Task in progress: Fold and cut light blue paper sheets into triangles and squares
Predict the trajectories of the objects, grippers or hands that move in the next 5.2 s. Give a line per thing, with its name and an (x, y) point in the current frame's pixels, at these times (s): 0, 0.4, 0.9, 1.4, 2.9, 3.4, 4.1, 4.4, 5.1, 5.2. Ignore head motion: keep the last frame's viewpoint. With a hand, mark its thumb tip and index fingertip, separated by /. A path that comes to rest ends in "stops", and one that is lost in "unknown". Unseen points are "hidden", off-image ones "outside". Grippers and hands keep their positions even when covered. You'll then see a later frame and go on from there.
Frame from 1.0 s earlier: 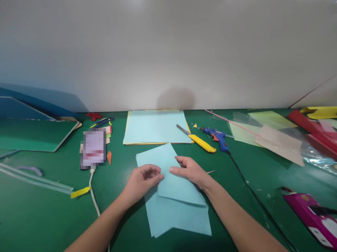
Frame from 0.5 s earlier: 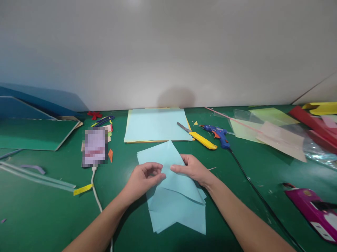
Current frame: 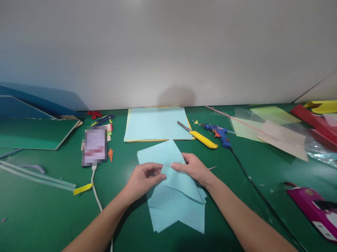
folded light blue paper sheet: (180, 186) (179, 186) (177, 202) (177, 205) (179, 204) (177, 205) stops
left hand: (168, 177)/(165, 170) (167, 176)/(164, 164) (165, 183)/(173, 177) (163, 188)/(176, 179) (166, 188)/(175, 176) (163, 189)/(178, 178) (162, 192)/(178, 175) (163, 193)/(178, 172) stops
right hand: (170, 167)/(170, 163) (169, 166)/(169, 162) (173, 157)/(178, 164) (172, 157)/(177, 165) (173, 158)/(176, 163) (173, 157)/(174, 162) (174, 156)/(175, 161) (174, 157)/(175, 160) stops

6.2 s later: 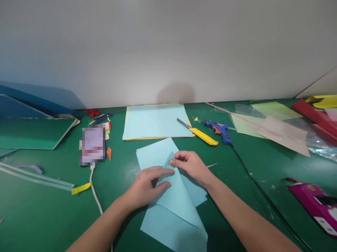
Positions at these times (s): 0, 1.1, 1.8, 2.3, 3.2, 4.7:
folded light blue paper sheet: (175, 204) (173, 205) (172, 206) (172, 207) (175, 204) (173, 181)
left hand: (168, 182)/(174, 174) (166, 179)/(174, 172) (166, 181)/(175, 172) (166, 181)/(174, 170) (167, 178)/(172, 168) (164, 168)/(155, 153)
right hand: (168, 162)/(174, 164) (168, 162)/(171, 163) (169, 160)/(172, 160) (171, 157)/(173, 156) (169, 157)/(170, 155) (171, 155)/(170, 156)

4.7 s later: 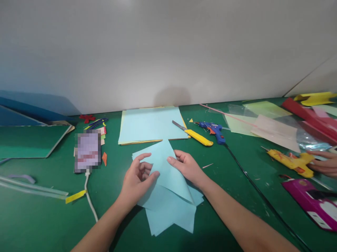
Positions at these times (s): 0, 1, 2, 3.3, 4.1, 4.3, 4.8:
left hand: (159, 171)/(151, 156) (159, 174)/(152, 157) (159, 174)/(154, 160) (160, 175)/(153, 158) (158, 173)/(163, 172) stops
right hand: (166, 158)/(165, 159) (166, 158)/(165, 158) (167, 156)/(165, 156) (167, 156)/(163, 155) (165, 160)/(170, 163) (164, 160)/(171, 164) (163, 165)/(162, 154)

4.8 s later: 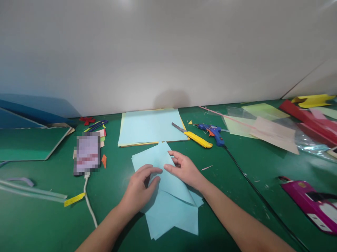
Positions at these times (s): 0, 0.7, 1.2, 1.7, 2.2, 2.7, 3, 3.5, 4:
left hand: (157, 176)/(162, 173) (157, 178)/(163, 174) (158, 178)/(163, 173) (158, 179)/(163, 173) (162, 183)/(162, 172) stops
right hand: (163, 167)/(162, 156) (168, 166)/(162, 156) (168, 165)/(162, 154) (169, 158)/(162, 147) (168, 164)/(163, 151) (175, 175)/(168, 165) (175, 175)/(170, 165) (188, 192)/(193, 194) (194, 206)/(198, 203)

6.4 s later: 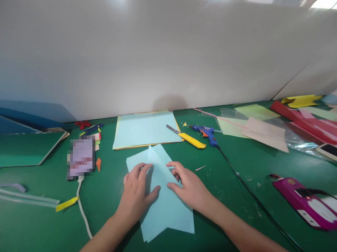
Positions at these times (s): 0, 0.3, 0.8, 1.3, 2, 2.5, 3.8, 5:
folded light blue paper sheet: (164, 194) (164, 192) (151, 184) (154, 173) (167, 184) (162, 185) (160, 176) (161, 175)
left hand: (153, 183)/(153, 167) (150, 176)/(145, 164) (135, 163)/(126, 169) (137, 161)/(128, 159) (146, 169)/(142, 159) (154, 175)/(152, 169) (154, 183)/(155, 171) (149, 180)/(158, 181)
right hand: (170, 185)/(166, 168) (171, 176)/(170, 171) (175, 171)/(176, 174) (180, 165)/(170, 154) (173, 206)/(162, 206) (185, 181)/(170, 188) (168, 173)/(181, 176) (176, 173)/(170, 173)

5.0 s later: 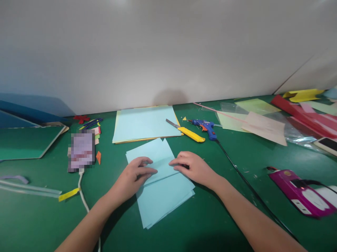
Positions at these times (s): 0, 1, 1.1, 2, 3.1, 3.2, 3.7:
right hand: (175, 166)/(169, 166) (177, 168)/(169, 172) (178, 169)/(169, 173) (170, 176)/(163, 180) (168, 179)/(158, 185) (177, 174)/(165, 181) (196, 167)/(184, 176)

